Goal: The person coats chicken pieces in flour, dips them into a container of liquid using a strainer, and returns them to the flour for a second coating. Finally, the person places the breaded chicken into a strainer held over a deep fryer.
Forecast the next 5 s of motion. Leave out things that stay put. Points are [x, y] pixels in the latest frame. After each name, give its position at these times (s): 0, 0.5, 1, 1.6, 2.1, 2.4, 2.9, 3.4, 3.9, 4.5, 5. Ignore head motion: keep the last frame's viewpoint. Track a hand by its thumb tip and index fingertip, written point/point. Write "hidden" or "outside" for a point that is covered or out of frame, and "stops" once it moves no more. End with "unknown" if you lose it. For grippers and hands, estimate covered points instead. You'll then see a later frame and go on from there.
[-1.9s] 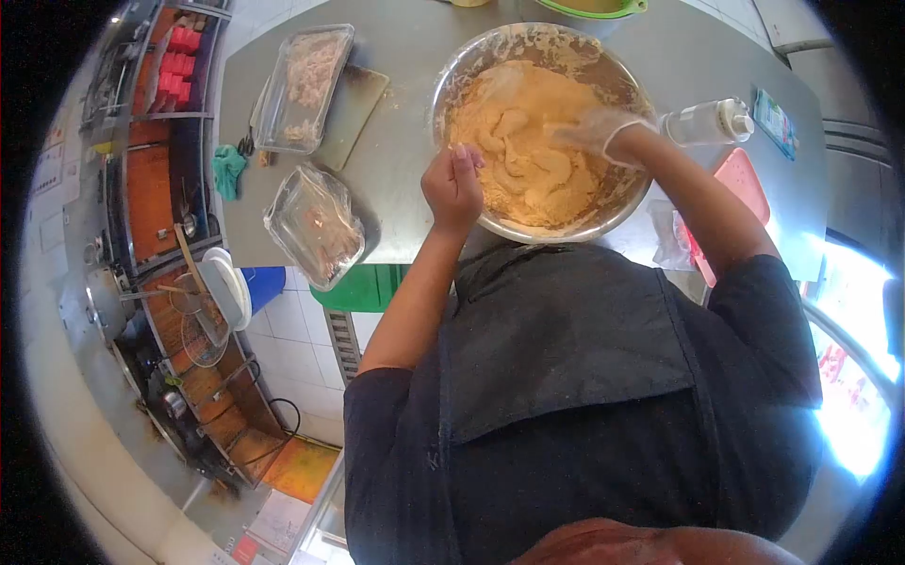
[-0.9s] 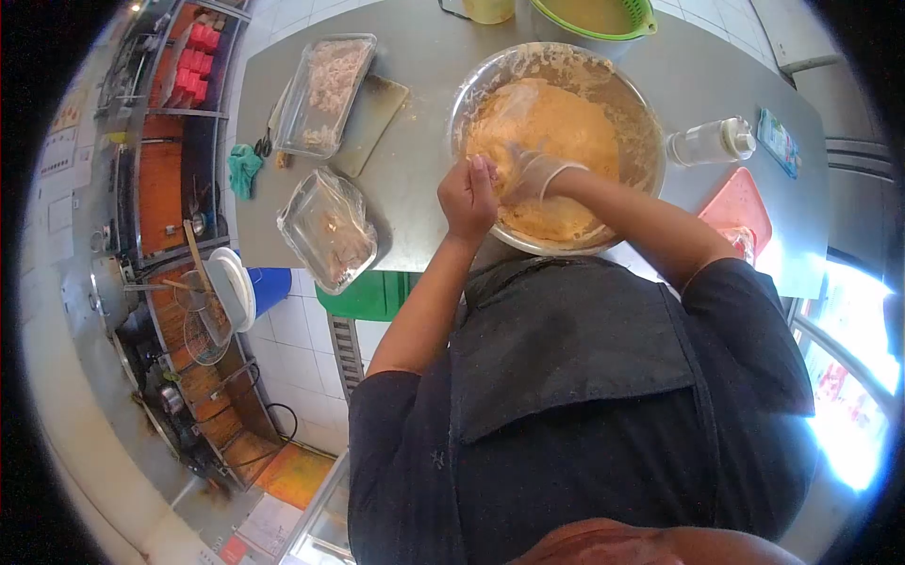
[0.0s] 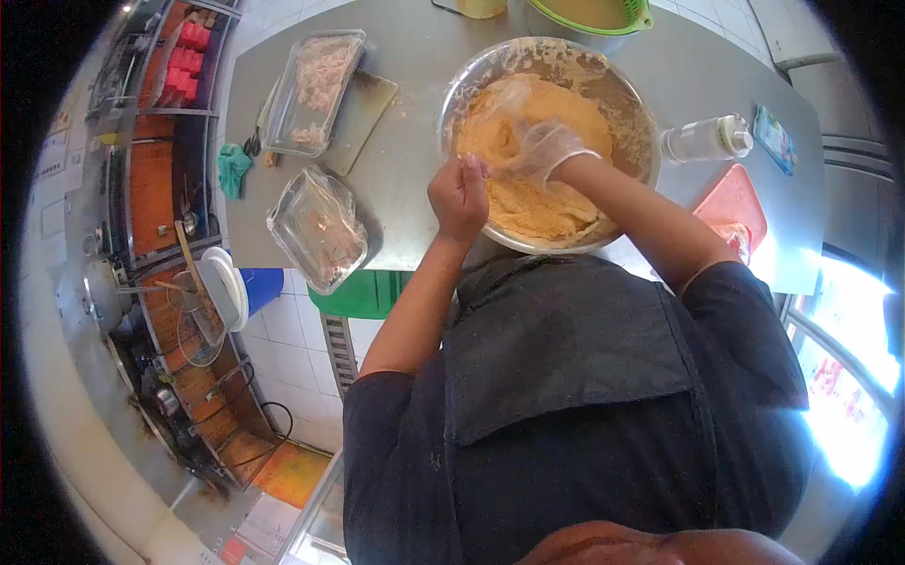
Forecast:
batch of chicken pieces: [518, 144] [530, 154] [518, 148] [543, 125] outside outside [560, 31] [550, 80] [537, 138] [513, 142] [531, 144]
right hand: [511, 157]/[527, 133] [526, 165]/[525, 143] [512, 156]/[508, 137] [547, 132]/[536, 118] outside outside [567, 210]/[563, 178] [573, 153]/[555, 128] [568, 203]/[570, 189] [516, 152]/[517, 137] [513, 206]/[505, 176]

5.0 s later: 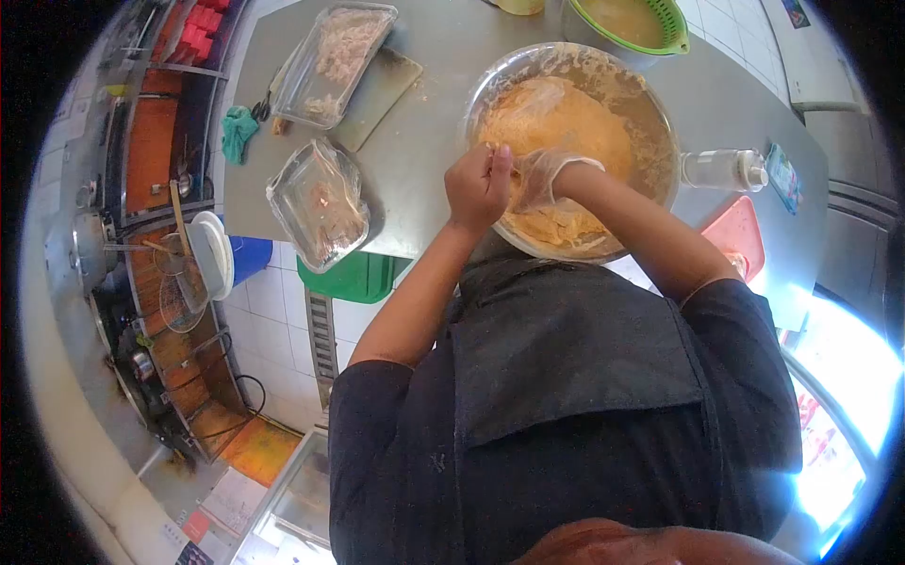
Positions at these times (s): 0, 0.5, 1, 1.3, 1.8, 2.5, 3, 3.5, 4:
batch of chicken pieces: [556, 147] [577, 153] [581, 172] [607, 143] [616, 120] [631, 82] [609, 5] [641, 24] [641, 24]
left hand: [505, 148]/[495, 170] [505, 148]/[500, 168] [505, 149]/[499, 170] [509, 151]/[496, 171] [510, 149]/[503, 154] [511, 147]/[497, 167] [509, 151]/[496, 172] [509, 146]/[500, 160] [654, 72]/[650, 92]
right hand: [527, 206]/[522, 175] [575, 160]/[574, 144] [578, 196]/[566, 169] [601, 150]/[604, 128] [583, 155]/[579, 136] [635, 89]/[646, 63] [619, 7]/outside [594, 178]/[591, 162] [614, 202]/[613, 188]

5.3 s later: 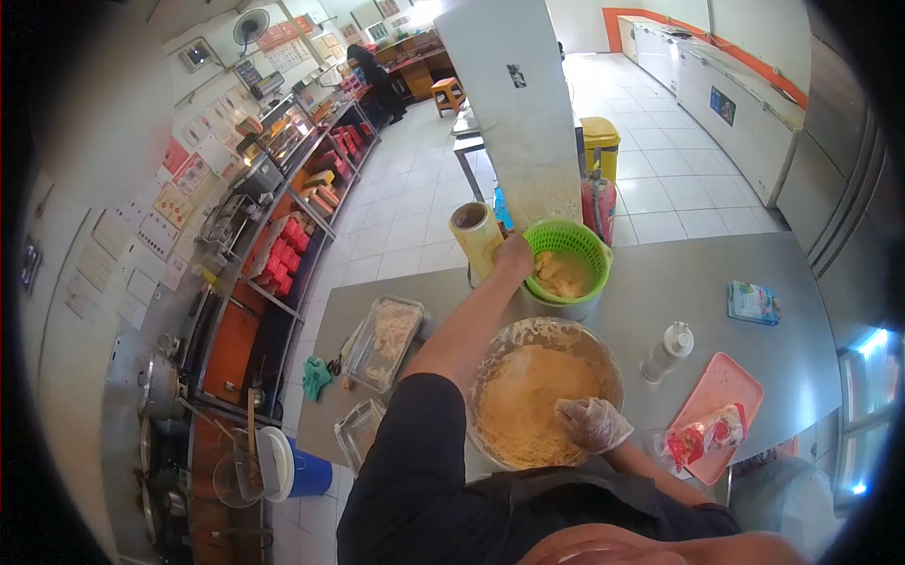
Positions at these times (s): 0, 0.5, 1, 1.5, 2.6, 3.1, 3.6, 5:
left hand: [522, 252]/[515, 245] [527, 286]/[520, 284] [528, 289]/[521, 293] [531, 288]/[524, 291] [535, 279]/[526, 291] [536, 280]/[529, 284] [539, 293]/[530, 290] [532, 296]/[528, 294]
right hand: [562, 418]/[562, 413] [563, 419]/[566, 416] [561, 419]/[562, 413] [553, 437]/[561, 425] [550, 441]/[550, 426] [545, 443]/[551, 423] [544, 446]/[553, 430] [554, 438]/[555, 422]

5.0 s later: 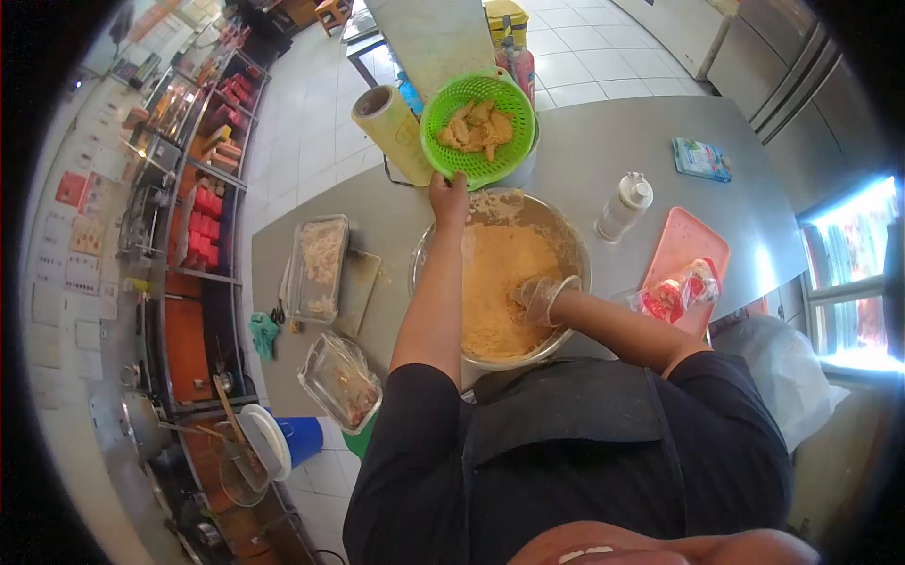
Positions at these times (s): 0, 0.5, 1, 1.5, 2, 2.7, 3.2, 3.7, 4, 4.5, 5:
green plastic strainer: [478, 130] [475, 176] [504, 235] [478, 147] [487, 143] stops
batch of chicken pieces: [477, 129] [478, 178] [507, 289] [507, 289] [507, 289] [478, 294] [497, 273] [501, 299] [526, 299] [508, 294] hidden
left hand: [460, 170]/[456, 169] [445, 230]/[440, 232] [457, 278]/[450, 283] [453, 167]/[451, 159] [450, 194]/[449, 210] [477, 509]/[478, 511] [482, 499]/[483, 500] [483, 488]/[482, 490] [473, 484]/[473, 487] [427, 470]/[429, 475] [409, 472]/[412, 476]
right hand: [524, 319]/[520, 301] [525, 321]/[530, 310] [540, 331]/[541, 316] [539, 333]/[543, 314] [509, 356]/[507, 336] [471, 333]/[465, 317] [491, 257]/[491, 240] [529, 347]/[539, 318] [564, 351]/[567, 334] [500, 358]/[482, 333] [475, 345]/[471, 311]

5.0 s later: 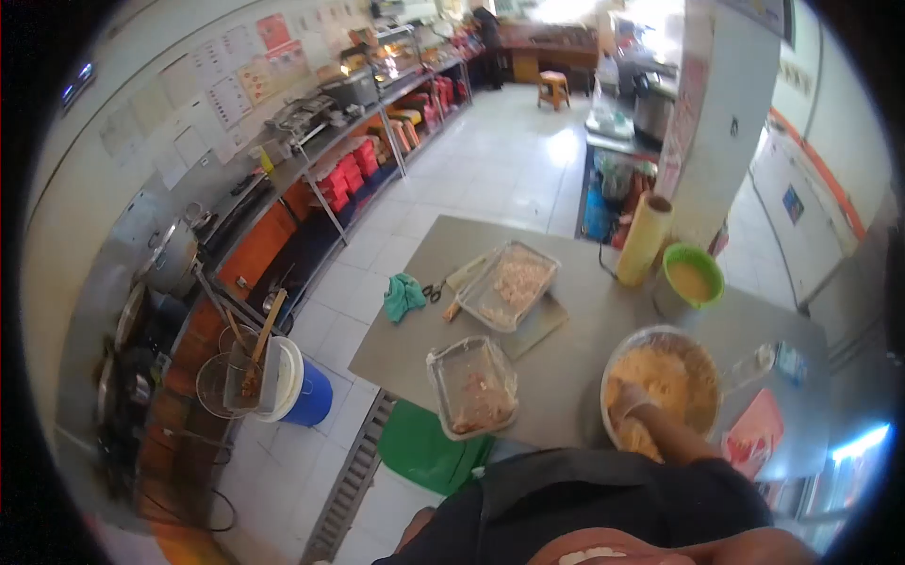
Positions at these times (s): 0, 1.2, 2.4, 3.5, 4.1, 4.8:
batch of chicken pieces: hidden [658, 395] [656, 410] [648, 409] [630, 395] [642, 415]
left hand: [437, 503]/[434, 508] [499, 543]/[497, 545] [496, 539]/[496, 543] [479, 544]/[474, 547] [491, 519]/[484, 522] [481, 543]/[478, 548]
right hand: [613, 419]/[619, 392] [653, 397]/[650, 378] [656, 432]/[647, 413] [650, 416]/[654, 395] [618, 408]/[615, 375] [645, 440]/[643, 401]

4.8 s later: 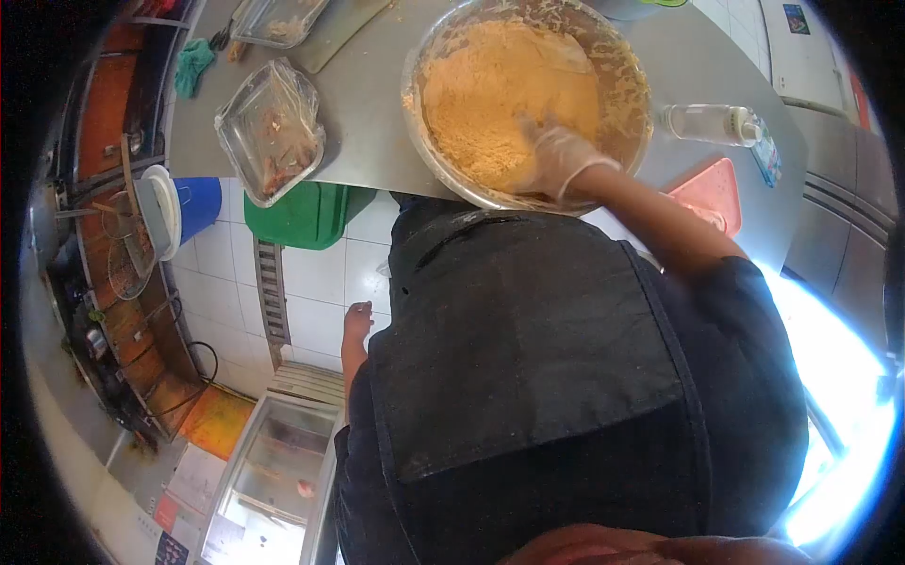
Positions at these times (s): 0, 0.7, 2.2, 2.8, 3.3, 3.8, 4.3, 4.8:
large steel bowl of flour: [527, 97] [526, 103] [520, 97] [509, 96] [508, 99] [500, 103] stops
batch of chicken pieces: [520, 138] [473, 128] [521, 134] [498, 132] [467, 108] [459, 109] [468, 104] [456, 103]
left hand: [369, 300]/[371, 305] [359, 281]/[357, 284] [357, 271]/[360, 272] [361, 277]/[362, 278] [372, 302]/[373, 301] [378, 303]/[378, 301] [378, 307]/[377, 307] [370, 291]/[369, 293]
right hand: [526, 180]/[526, 116] [474, 157]/[461, 117] [522, 136]/[530, 106] [491, 174]/[509, 153] [470, 139]/[504, 119] [457, 179]/[431, 119] [453, 102]/[452, 63] [451, 131]/[436, 97]

